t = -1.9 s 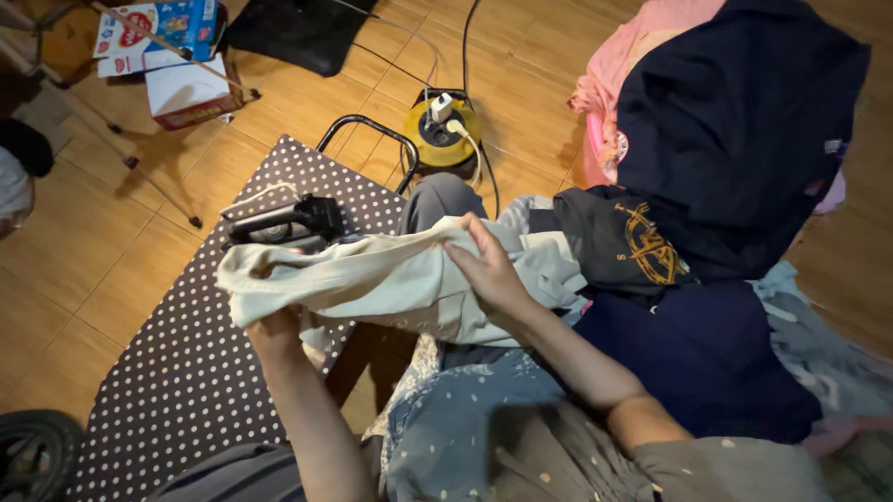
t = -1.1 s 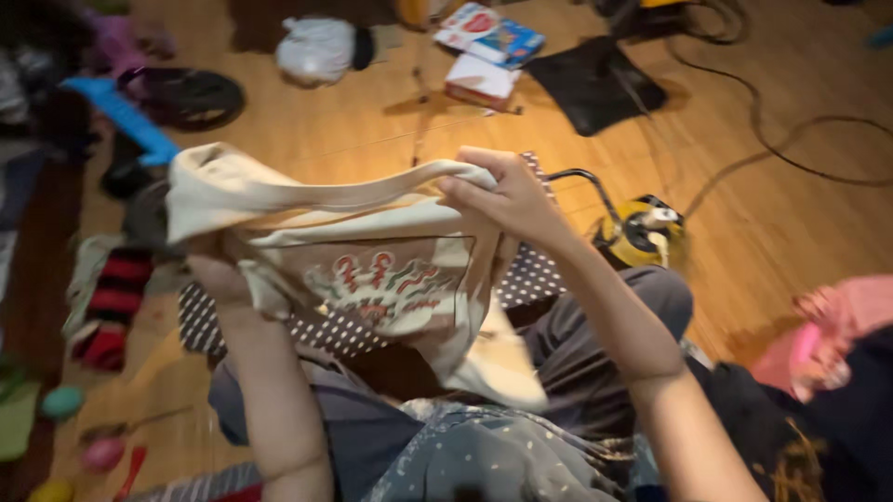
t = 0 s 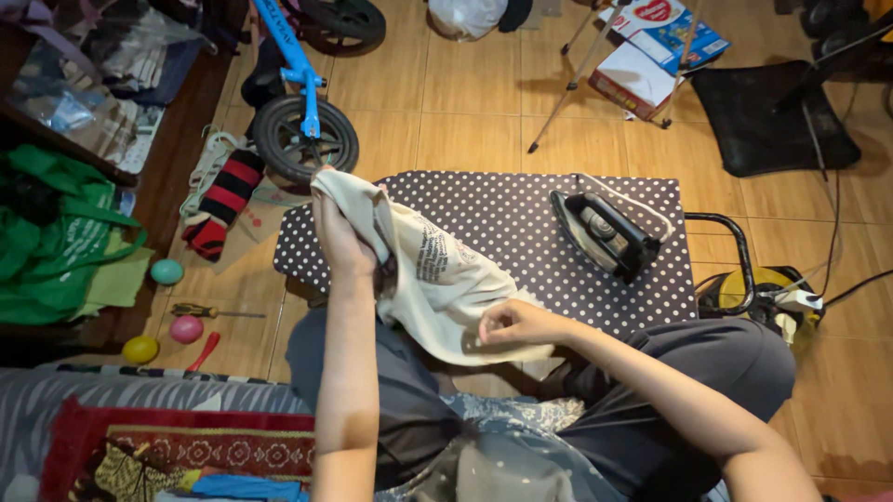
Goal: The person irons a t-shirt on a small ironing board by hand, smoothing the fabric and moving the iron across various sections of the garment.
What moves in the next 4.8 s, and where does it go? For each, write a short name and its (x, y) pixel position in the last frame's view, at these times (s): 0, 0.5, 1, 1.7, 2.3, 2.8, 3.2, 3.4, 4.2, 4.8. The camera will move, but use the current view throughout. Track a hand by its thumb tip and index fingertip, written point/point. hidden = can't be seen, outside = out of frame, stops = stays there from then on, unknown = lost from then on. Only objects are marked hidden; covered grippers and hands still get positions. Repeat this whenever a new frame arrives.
cream printed t-shirt: (426, 279) (457, 263) (460, 251) (423, 268) (480, 293) (475, 311) (411, 301) (404, 313) (418, 277) (402, 277)
left hand: (324, 186)/(332, 167) (361, 178)/(375, 164) (374, 178)/(382, 162) (268, 202)/(282, 188) (389, 301)/(397, 279) (358, 290)/(346, 309) (269, 271)/(242, 282) (222, 296)/(206, 305) (399, 234)/(373, 215) (520, 319)/(517, 299)
right hand: (484, 344)/(481, 337) (422, 330)/(438, 288) (405, 302)/(428, 273) (548, 240)/(535, 246) (604, 203)/(596, 199) (612, 234)/(603, 233) (561, 297)/(559, 282) (591, 301)/(576, 297) (557, 203)/(562, 169) (590, 221)/(605, 204)

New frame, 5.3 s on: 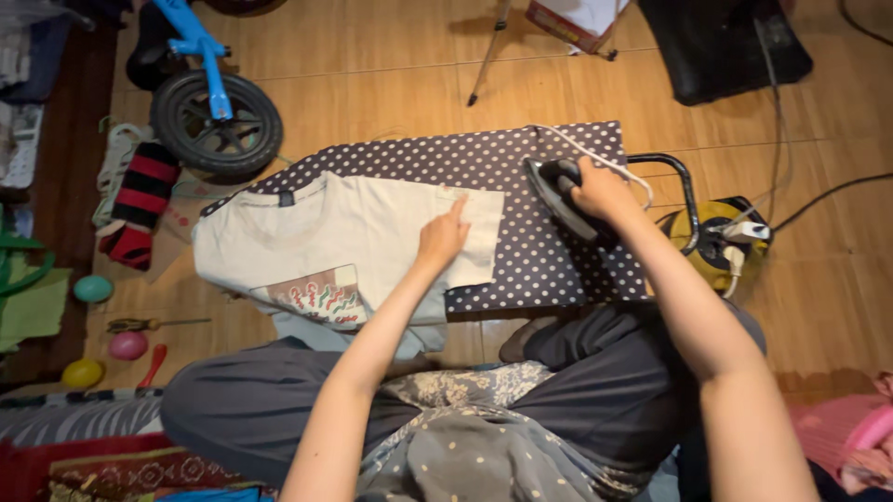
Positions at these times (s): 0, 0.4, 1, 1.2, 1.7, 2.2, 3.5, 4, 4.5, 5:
black clothes iron: (569, 199) (575, 194) (573, 198) (536, 206) (419, 232) (412, 237) (380, 214) (362, 211) (363, 206) (393, 209)
left hand: (469, 227)/(465, 201) (475, 192)/(469, 172) (479, 263)/(477, 237) (396, 252)/(383, 227) (379, 256)/(361, 228) (382, 258)/(363, 232) (346, 244)/(319, 230) (334, 248)/(307, 236) (336, 250)/(302, 243) (337, 250)/(303, 243)
right hand: (576, 186)/(585, 170) (578, 185)/(585, 174) (565, 171)/(585, 167) (543, 180)/(566, 179) (440, 232)/(463, 216) (450, 253)/(472, 230) (407, 218)/(432, 205) (400, 206)/(408, 190) (395, 196)/(410, 184) (432, 191)/(445, 178)

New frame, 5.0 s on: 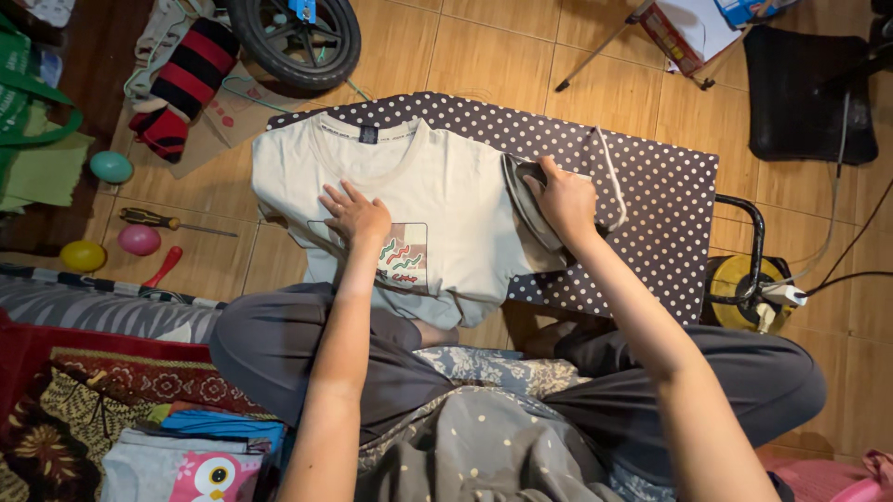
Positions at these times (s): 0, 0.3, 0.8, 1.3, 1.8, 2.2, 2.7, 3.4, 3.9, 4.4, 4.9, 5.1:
black clothes iron: (544, 202) (549, 239) (541, 241) (513, 222) (508, 207) (497, 220) (503, 229) (481, 180) (464, 174) (527, 234) (547, 255) (558, 221)
left hand: (376, 200)/(340, 181) (375, 199)/(339, 180) (373, 200)/(338, 179) (378, 197)/(357, 169) (372, 193)/(359, 185) (365, 193)/(349, 184) (366, 191)/(348, 182) (368, 194)/(336, 171) stops
right hand: (524, 178)/(540, 168) (521, 250)/(541, 228) (517, 257)/(542, 233) (476, 231)/(505, 207) (473, 205)/(504, 192) (470, 232)/(495, 208) (474, 241)/(502, 218) (450, 167)/(480, 160) (434, 159)/(464, 153) (493, 234)/(520, 224) (516, 264)/(542, 245) (524, 228)/(550, 214)

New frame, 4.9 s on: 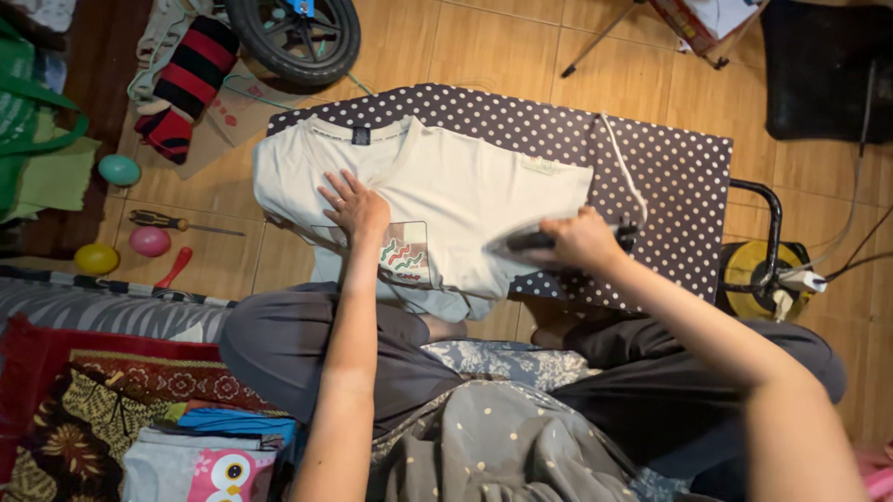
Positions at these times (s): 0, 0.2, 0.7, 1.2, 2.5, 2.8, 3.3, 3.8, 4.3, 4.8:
black clothes iron: (558, 245) (567, 210) (542, 197) (508, 181) (558, 201) (558, 199) (505, 189) (481, 179) (474, 180) (566, 211)
left hand: (370, 194)/(342, 171) (370, 193)/(342, 171) (371, 194)/(342, 173) (372, 194)/(344, 173) (462, 224)/(454, 189) (441, 207)/(432, 177) (376, 188)/(360, 164) (362, 190)/(350, 166) (363, 190)/(350, 166) (358, 189)/(343, 165)
right hand: (526, 255)/(553, 235) (534, 219)/(560, 204) (509, 186)/(538, 184) (475, 174)/(503, 169) (577, 211)/(574, 155) (539, 195)/(566, 182) (478, 182)/(511, 178) (455, 171)/(486, 166) (445, 162)/(475, 160) (541, 199)/(569, 200)

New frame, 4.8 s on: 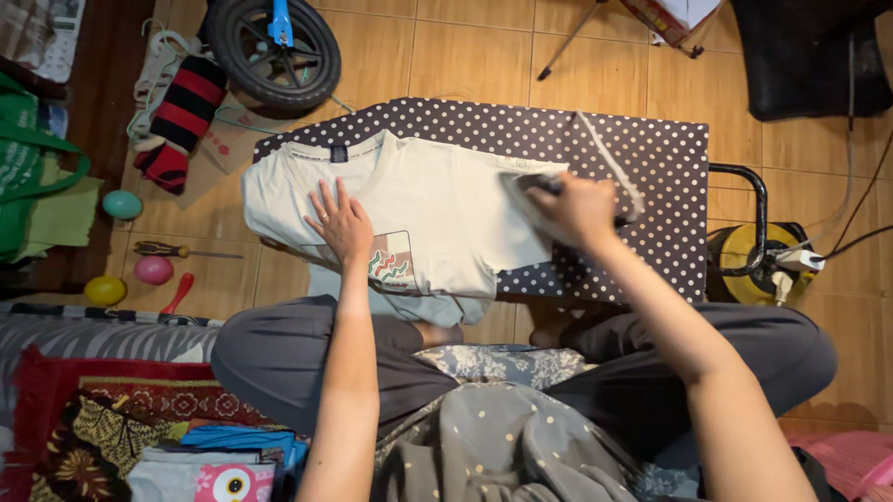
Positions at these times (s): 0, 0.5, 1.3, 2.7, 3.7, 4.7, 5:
cream printed t-shirt: (393, 223) (393, 223) (423, 242) (482, 233) (477, 228) stops
black clothes iron: (558, 206) (660, 210) (665, 211) (660, 186) (459, 218) (462, 220) (509, 223)
left hand: (353, 200)/(337, 179) (316, 191)/(293, 180) (323, 183)/(315, 184) (296, 205)/(280, 204) (339, 174)/(329, 172) (334, 171)/(324, 171) (328, 171)/(316, 167)
right hand: (529, 196)/(558, 195) (595, 173)/(615, 157) (550, 231)/(561, 230) (649, 175)/(671, 166) (428, 221)/(451, 200) (434, 230)/(454, 211) (486, 239)/(507, 216)

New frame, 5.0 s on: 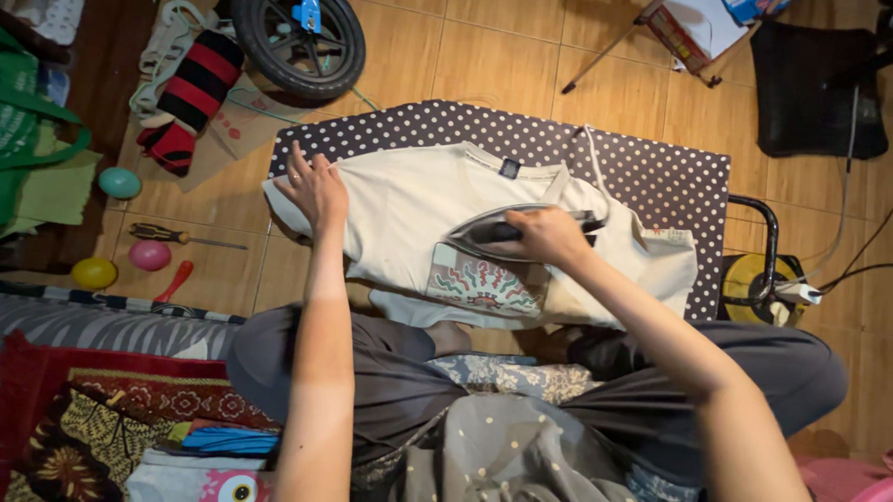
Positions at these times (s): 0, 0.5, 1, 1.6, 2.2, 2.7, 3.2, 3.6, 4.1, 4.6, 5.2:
cream printed t-shirt: (481, 240) (481, 240) (481, 240) (481, 240) (481, 240) (464, 233) (454, 233) stops
black clothes iron: (516, 236) (593, 213) (622, 224) (582, 220) (597, 229) (601, 235) (591, 237) (585, 226) (576, 216) (574, 232) (567, 216)
left hand: (334, 169)/(322, 163) (325, 166)/(312, 164) (408, 163)/(407, 152) (422, 203)/(413, 177) (418, 201)/(410, 183) (530, 169)/(523, 167) (531, 165)/(525, 166) (526, 168)/(519, 170) stops
right hand: (494, 251)/(515, 229) (570, 196)/(602, 196) (621, 188)/(643, 180) (571, 193)/(585, 181) (591, 205)/(601, 194) (592, 210)/(604, 197) (581, 212)/(594, 199) (577, 200)/(593, 187) (568, 189)/(584, 181) (566, 205)/(583, 198) (558, 189)/(579, 180)

